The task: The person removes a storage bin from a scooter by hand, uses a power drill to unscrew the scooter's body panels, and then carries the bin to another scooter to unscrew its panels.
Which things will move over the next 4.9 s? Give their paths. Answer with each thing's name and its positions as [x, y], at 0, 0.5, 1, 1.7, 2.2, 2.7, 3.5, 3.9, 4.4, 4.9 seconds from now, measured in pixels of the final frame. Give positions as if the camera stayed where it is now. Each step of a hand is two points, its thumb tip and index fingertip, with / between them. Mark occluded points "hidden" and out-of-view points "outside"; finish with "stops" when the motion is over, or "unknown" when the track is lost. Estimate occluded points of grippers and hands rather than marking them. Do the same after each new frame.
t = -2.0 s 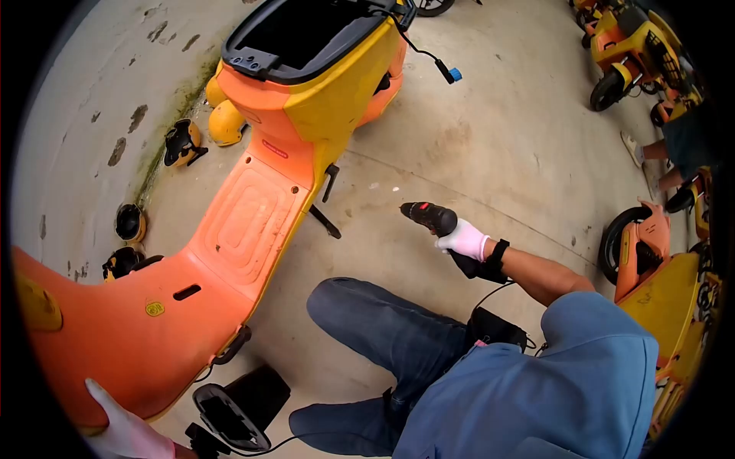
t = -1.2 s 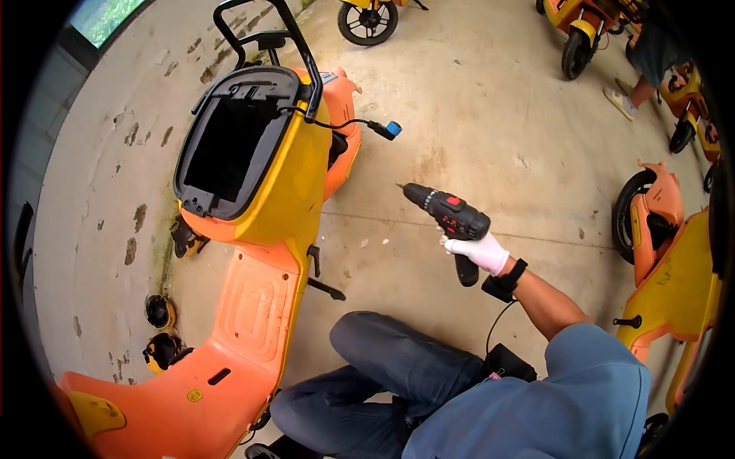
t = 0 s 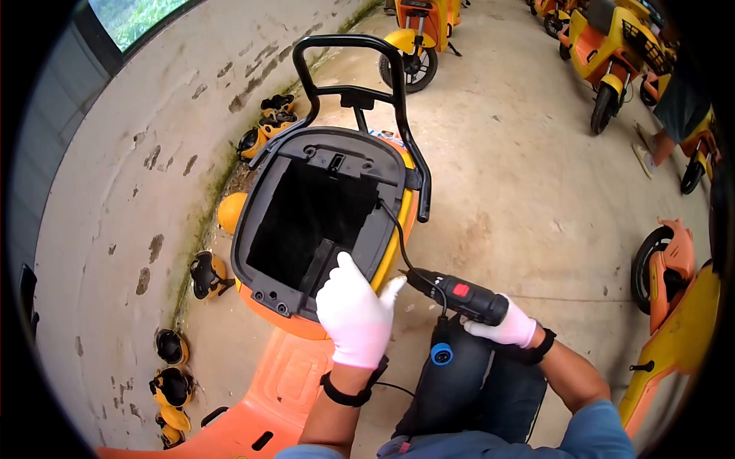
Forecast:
black cordless power drill: [462, 297] [456, 314] [465, 298] [499, 256] [503, 253] [507, 253] [500, 253] [505, 247] [491, 210] [476, 226]
black storage bin with gray rim: [316, 224] [316, 224] [316, 224] [316, 224] [316, 224] [316, 224] [316, 224] [332, 206] [345, 206] [362, 206]
black cable with blue plug: [442, 349] [442, 349] [442, 349] [442, 349] [442, 349] [483, 247] [340, 207] [344, 203] [344, 203] hidden
left hand: [396, 280]/[344, 253] [410, 288]/[346, 255] [395, 269]/[346, 245] [385, 250]/[345, 263] [387, 254]/[346, 256] [445, 233]/[442, 226] [317, 177]/[327, 204] [400, 233]/[358, 204] [401, 215]/[372, 212] [393, 169]/[365, 175]
right hand: [466, 325]/[462, 313] [473, 322]/[463, 302] [490, 314]/[479, 303] [501, 283]/[494, 272] [504, 277]/[498, 267] [506, 275]/[501, 265] [501, 276]/[497, 267] [496, 259]/[496, 260] [484, 231]/[474, 225] [478, 246]/[469, 240]

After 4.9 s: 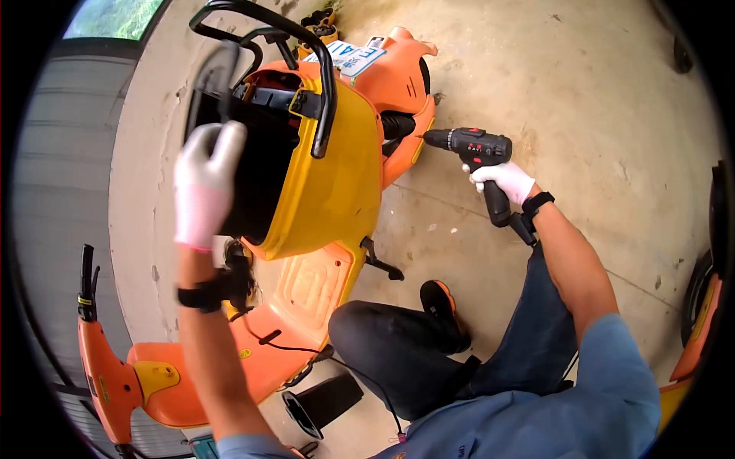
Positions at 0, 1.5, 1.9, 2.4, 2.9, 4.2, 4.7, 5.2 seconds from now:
black cordless power drill: [477, 148] [485, 154] [499, 174] [511, 207] [507, 240] stops
black storage bin with gray rim: [243, 155] [190, 182] [189, 187] [184, 183] [162, 193] [167, 187] [178, 182] [138, 184]
black cable with blue plug: hidden [100, 166] [98, 168] [102, 166] [104, 167] [367, 293] [385, 260] [369, 255]
left hand: [237, 123]/[231, 131] [120, 181]/[87, 159] [125, 186]/[90, 150] [129, 191]/[91, 160] [136, 196]/[91, 166] [142, 190]/[133, 164] [150, 190]/[143, 181] [198, 218]/[176, 188]
right hand: [474, 175]/[467, 165] [484, 170]/[485, 169] [492, 187]/[495, 185] [508, 223]/[509, 217] [154, 169]/[173, 139] [376, 267]/[367, 268] [393, 250]/[384, 248] [146, 98]/[220, 114]

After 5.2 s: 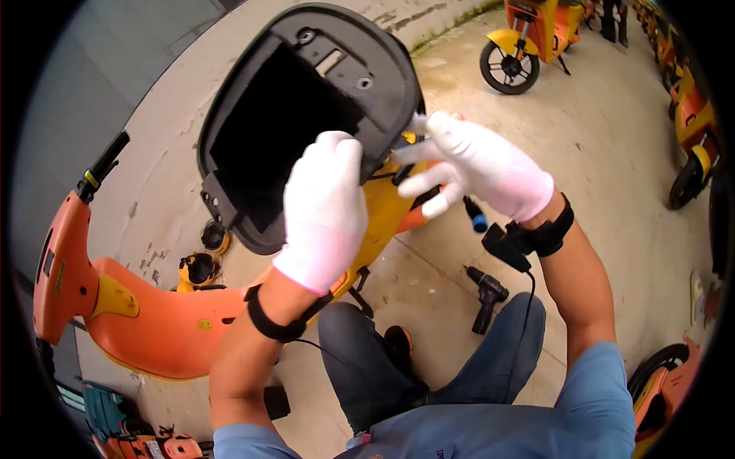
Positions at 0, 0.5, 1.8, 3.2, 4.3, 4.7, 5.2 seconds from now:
black cordless power drill: [488, 290] [488, 290] [488, 290] [499, 275] [531, 220] [512, 200] [494, 204]
black storage bin with gray rim: [301, 120] [267, 66] [627, 244] [633, 301] stops
left hand: [346, 176]/[354, 148] [236, 168]/[169, 97] [375, 178]/[357, 165] [379, 194]/[382, 161] [381, 194]/[379, 163] [390, 189]/[376, 168] [391, 188]/[378, 170]
right hand: [435, 105]/[403, 127] [357, 67]/[345, 67] [649, 261]/[642, 256] [485, 286]/[501, 292] [492, 235]/[496, 227] [481, 218]/[477, 210] [472, 228]/[467, 219]

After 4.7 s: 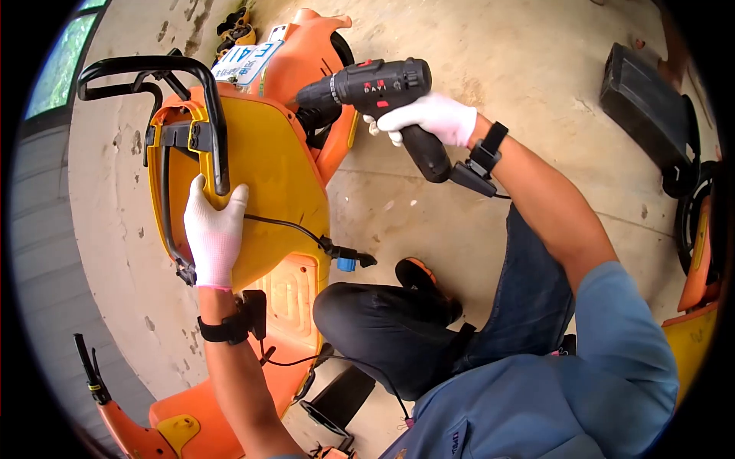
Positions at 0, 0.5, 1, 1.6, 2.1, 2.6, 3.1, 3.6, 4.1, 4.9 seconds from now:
black cordless power drill: [379, 90] [377, 105] [375, 106] [375, 104] [375, 99] [383, 98] [376, 99] [363, 197] [270, 305] [304, 226]
left hand: [240, 185]/[215, 174] [240, 183]/[216, 176] [242, 182]/[222, 180] [240, 183]/[220, 179] [242, 184]/[220, 177] [241, 186]/[217, 176] [225, 184]/[174, 167] [263, 232]/[257, 200] [233, 337]/[238, 332] [339, 409]/[322, 414]
right hand: [382, 123]/[371, 114] [385, 137]/[373, 129] [386, 135]/[368, 124] [385, 134]/[366, 124] [387, 130]/[371, 122] [394, 130]/[382, 124] [403, 130]/[386, 116] [423, 217]/[398, 202] [409, 217]/[389, 196] [429, 117]/[418, 106]

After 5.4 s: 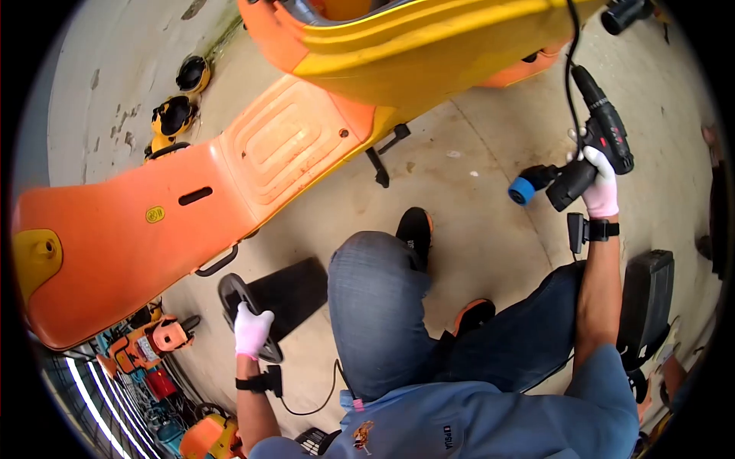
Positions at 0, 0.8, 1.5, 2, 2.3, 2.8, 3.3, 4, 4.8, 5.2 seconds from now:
black cordless power drill: [604, 132] [611, 143] [611, 142] [616, 147] [622, 146] [696, 167] hidden hidden hidden hidden
black storage bin with gray rim: [276, 304] [321, 268] [309, 229] [313, 225] [310, 241] [253, 131] stops
left hand: [266, 308]/[253, 304] [306, 249]/[295, 242] [371, 252]/[338, 235] [361, 247]/[349, 232] [354, 269]/[340, 243] outside outside outside outside unknown
right hand: [588, 148]/[579, 129] [592, 160]/[587, 133] [592, 159]/[590, 134] [596, 166]/[596, 140] [604, 164]/[600, 139] [676, 184]/[675, 150] unknown

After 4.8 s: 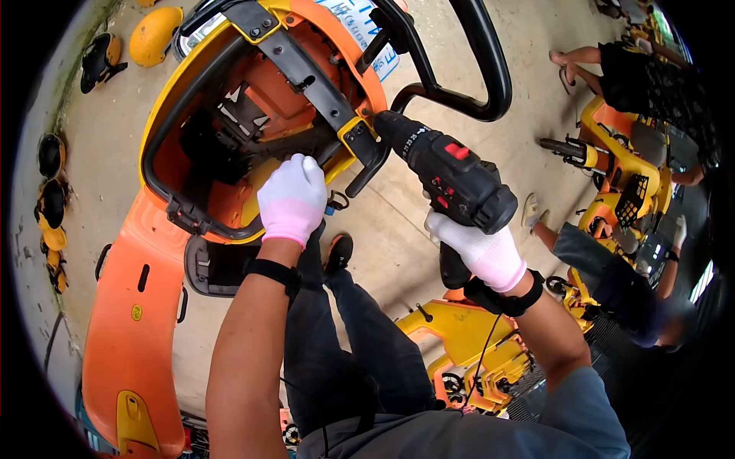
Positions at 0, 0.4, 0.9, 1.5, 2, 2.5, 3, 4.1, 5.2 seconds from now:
black cordless power drill: [450, 178] [453, 173] [443, 171] [445, 168] [456, 160] [463, 156] [470, 159] [497, 188] [405, 88]
right hand: [433, 222]/[425, 174] [426, 215]/[421, 193] [410, 210]/[412, 184] [476, 173]/[471, 146] [472, 170]/[465, 141] [477, 183]/[475, 157] [484, 189]/[471, 156] [489, 234]/[481, 225] [382, 155]/[371, 111]

